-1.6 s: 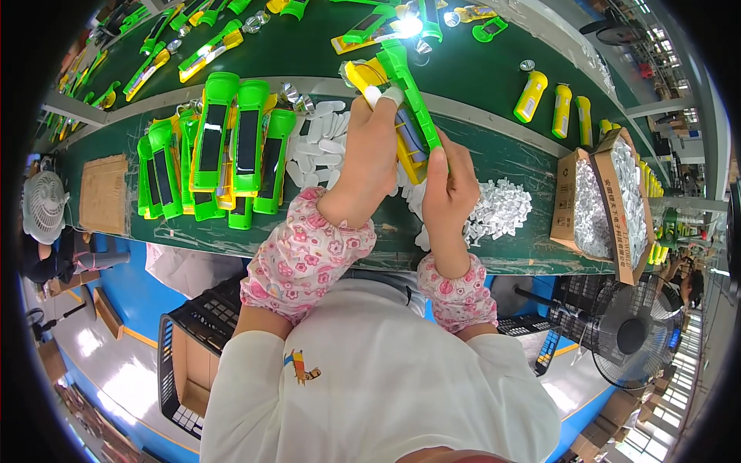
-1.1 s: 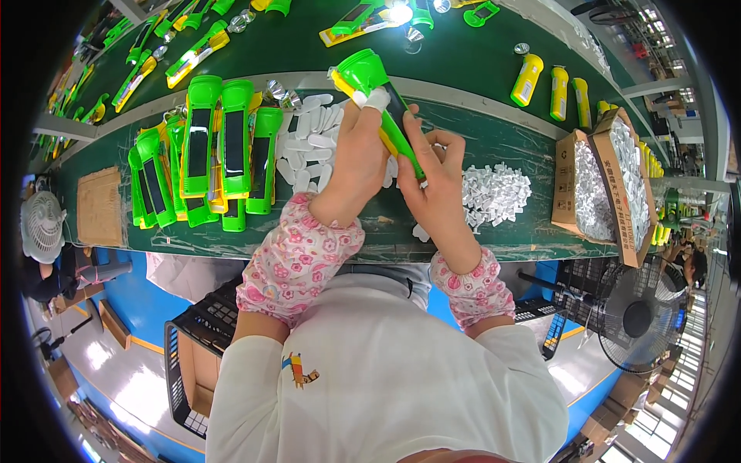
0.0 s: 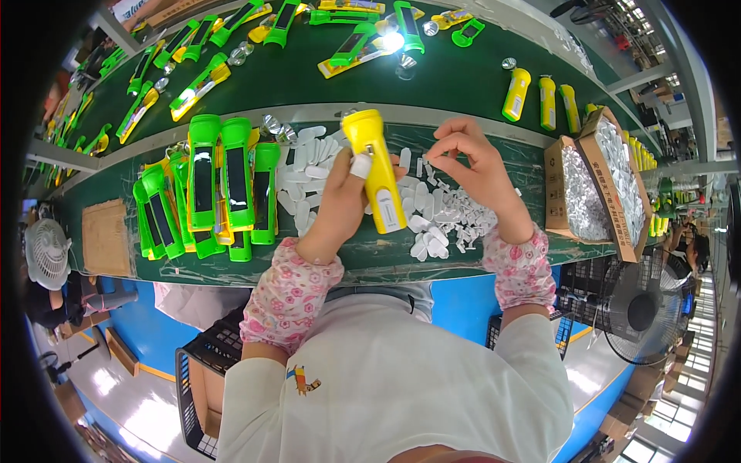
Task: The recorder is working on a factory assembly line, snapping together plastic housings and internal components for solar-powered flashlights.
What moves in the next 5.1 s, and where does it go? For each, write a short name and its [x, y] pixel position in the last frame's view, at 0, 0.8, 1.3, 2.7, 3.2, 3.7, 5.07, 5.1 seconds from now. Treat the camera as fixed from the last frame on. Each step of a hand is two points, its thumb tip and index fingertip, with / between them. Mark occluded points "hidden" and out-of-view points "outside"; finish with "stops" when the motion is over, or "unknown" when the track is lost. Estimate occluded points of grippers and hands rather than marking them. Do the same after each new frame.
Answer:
green and yellow solar flashlight: [374, 170] [413, 198] [507, 65] hidden [491, 92] stops
green and yellow solar flashlight: [357, 49] [357, 49] [357, 49] [164, 188] [159, 220] hidden [142, 219] [142, 219]
green and yellow solar flashlight: [409, 27] [409, 27] [409, 27] [479, 54] [414, 94] [166, 209] [161, 185] [161, 185]
green and yellow solar flashlight: [463, 29] [463, 29] [463, 29] [463, 29] [463, 29] [463, 29] [402, 141] [404, 142]
small white switch piece: [426, 156] [409, 170] hidden hidden hidden hidden hidden hidden
left hand: [361, 153]/[376, 146] [404, 182]/[395, 155] [459, 35]/[440, 25] [144, 199]/[167, 151] [177, 215]/[182, 192] [135, 211]/[152, 190] [305, 134]/[340, 116] [303, 137]/[334, 117]
right hand: [437, 159]/[432, 151] [412, 169]/[431, 140] [478, 80]/[484, 67] [479, 36]/[477, 42] [434, 93]/[423, 87] [261, 185]/[241, 130] [420, 182]/[403, 133] [418, 182]/[403, 134]

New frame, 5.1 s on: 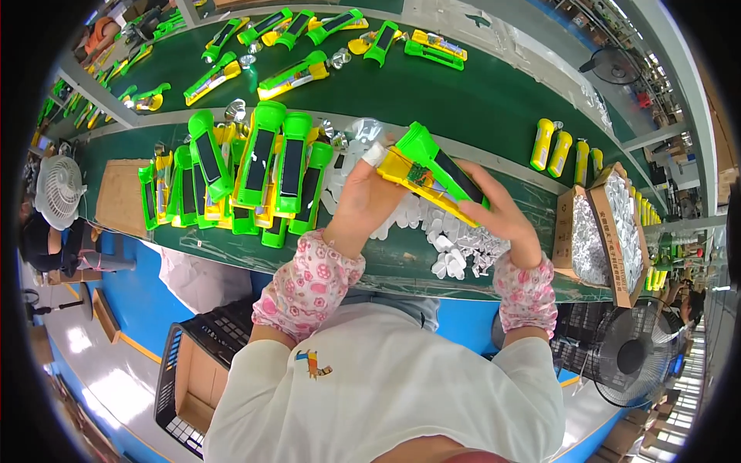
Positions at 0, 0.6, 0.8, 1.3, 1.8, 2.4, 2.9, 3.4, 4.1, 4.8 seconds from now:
green and yellow solar flashlight: [435, 174] [380, 149] [391, 158] [407, 167] [442, 190] [435, 177] [423, 166] [419, 163] [383, 157] [434, 170]
white oval plastic piece: hidden hidden [433, 184] [453, 165] [436, 175] [421, 163] [400, 151] hidden hidden hidden
left hand: [369, 146]/[397, 136] [356, 129]/[387, 136] [364, 135]/[396, 141] [398, 150]/[408, 146] [418, 165]/[441, 153] [415, 158]/[428, 150] [411, 150]/[418, 146] [404, 144]/[411, 140] [360, 133]/[387, 143] [427, 169]/[427, 149]
right hand: [458, 205]/[451, 163] [451, 192]/[442, 180] [449, 193]/[441, 183] [459, 170]/[456, 157] [438, 178]/[418, 141] [441, 213]/[469, 159] [449, 193]/[449, 163] [420, 214]/[422, 174] [466, 204]/[462, 194] [457, 176]/[457, 167]

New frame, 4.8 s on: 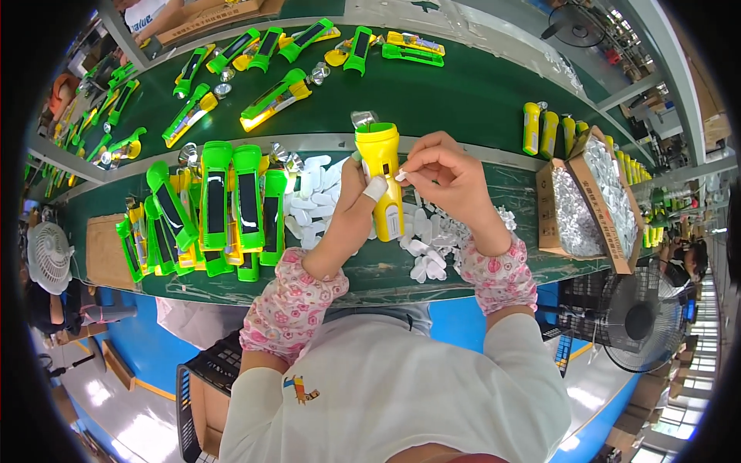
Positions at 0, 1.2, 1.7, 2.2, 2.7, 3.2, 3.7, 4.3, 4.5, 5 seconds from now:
green and yellow solar flashlight: [381, 179] [411, 97] [403, 95] [409, 110] stops
green and yellow solar flashlight: [413, 49] [422, 44] [429, 58] [395, 128] [366, 167] [405, 175] [400, 183] [391, 178] [393, 173] [385, 170]
white oval plastic piece: hidden hidden hidden hidden [426, 206] [409, 192] [405, 173] [370, 156] [368, 154] [356, 153]
left hand: [377, 177]/[376, 154] [407, 91]/[408, 90] [408, 97]/[389, 90] [386, 121]/[405, 120] [336, 147]/[386, 152] [388, 161]/[414, 162] [383, 167]/[405, 146] [373, 151]/[385, 144] [371, 149]/[382, 144] [368, 147]/[375, 143]
right hand: [409, 179]/[406, 170] [430, 72]/[448, 45] [438, 68]/[436, 53] [452, 136]/[452, 120] [432, 210]/[434, 201] [421, 199]/[420, 181] [412, 180]/[413, 159] [420, 187]/[420, 160] [428, 182]/[421, 158] [423, 184]/[413, 163]

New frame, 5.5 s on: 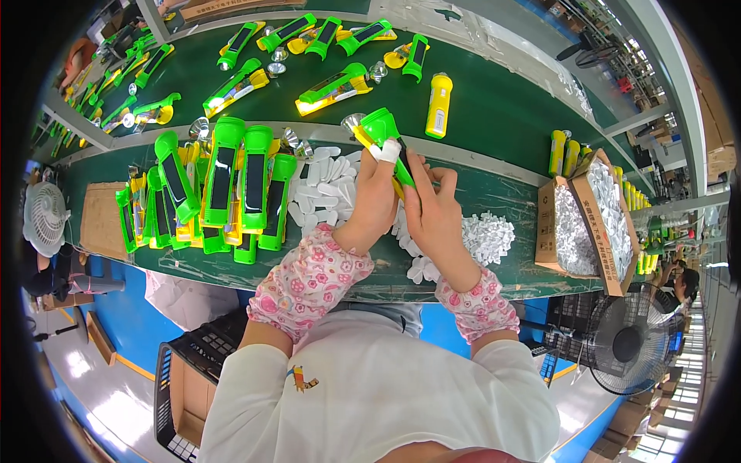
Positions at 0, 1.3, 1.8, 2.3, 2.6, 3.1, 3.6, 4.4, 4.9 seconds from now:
green and yellow solar flashlight: [389, 150] [347, 162] [370, 163] [413, 191] [416, 197] [470, 111] [478, 117] stops
green and yellow solar flashlight: [332, 89] [332, 89] [332, 89] [332, 89] [332, 89] [332, 89] [376, 94] [376, 125] [412, 145]
small white switch piece: hidden hidden [438, 196] [418, 182] [419, 184] hidden hidden hidden hidden
white oval plastic piece: hidden hidden hidden hidden hidden hidden hidden [424, 163] [414, 133]
left hand: [389, 145]/[396, 143] [344, 150]/[342, 155] [344, 147]/[369, 150] [403, 185]/[404, 164] [415, 200]/[407, 171] [429, 97]/[417, 87] [374, 111]/[361, 84] [386, 122]/[391, 124] [392, 123]/[416, 117]
right hand: [410, 190]/[413, 156] [425, 212]/[426, 194] [446, 202]/[442, 193] [425, 187]/[426, 174] [419, 188]/[429, 175] [457, 136]/[465, 115] [470, 131]/[479, 125] [431, 162]/[427, 158] [416, 134]/[420, 119]

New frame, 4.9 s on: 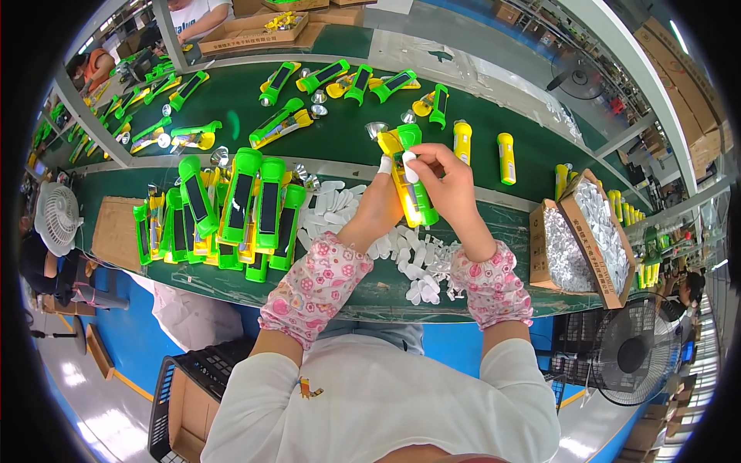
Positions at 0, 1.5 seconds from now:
right hand: [411, 166]/[415, 153] [410, 201]/[417, 169]

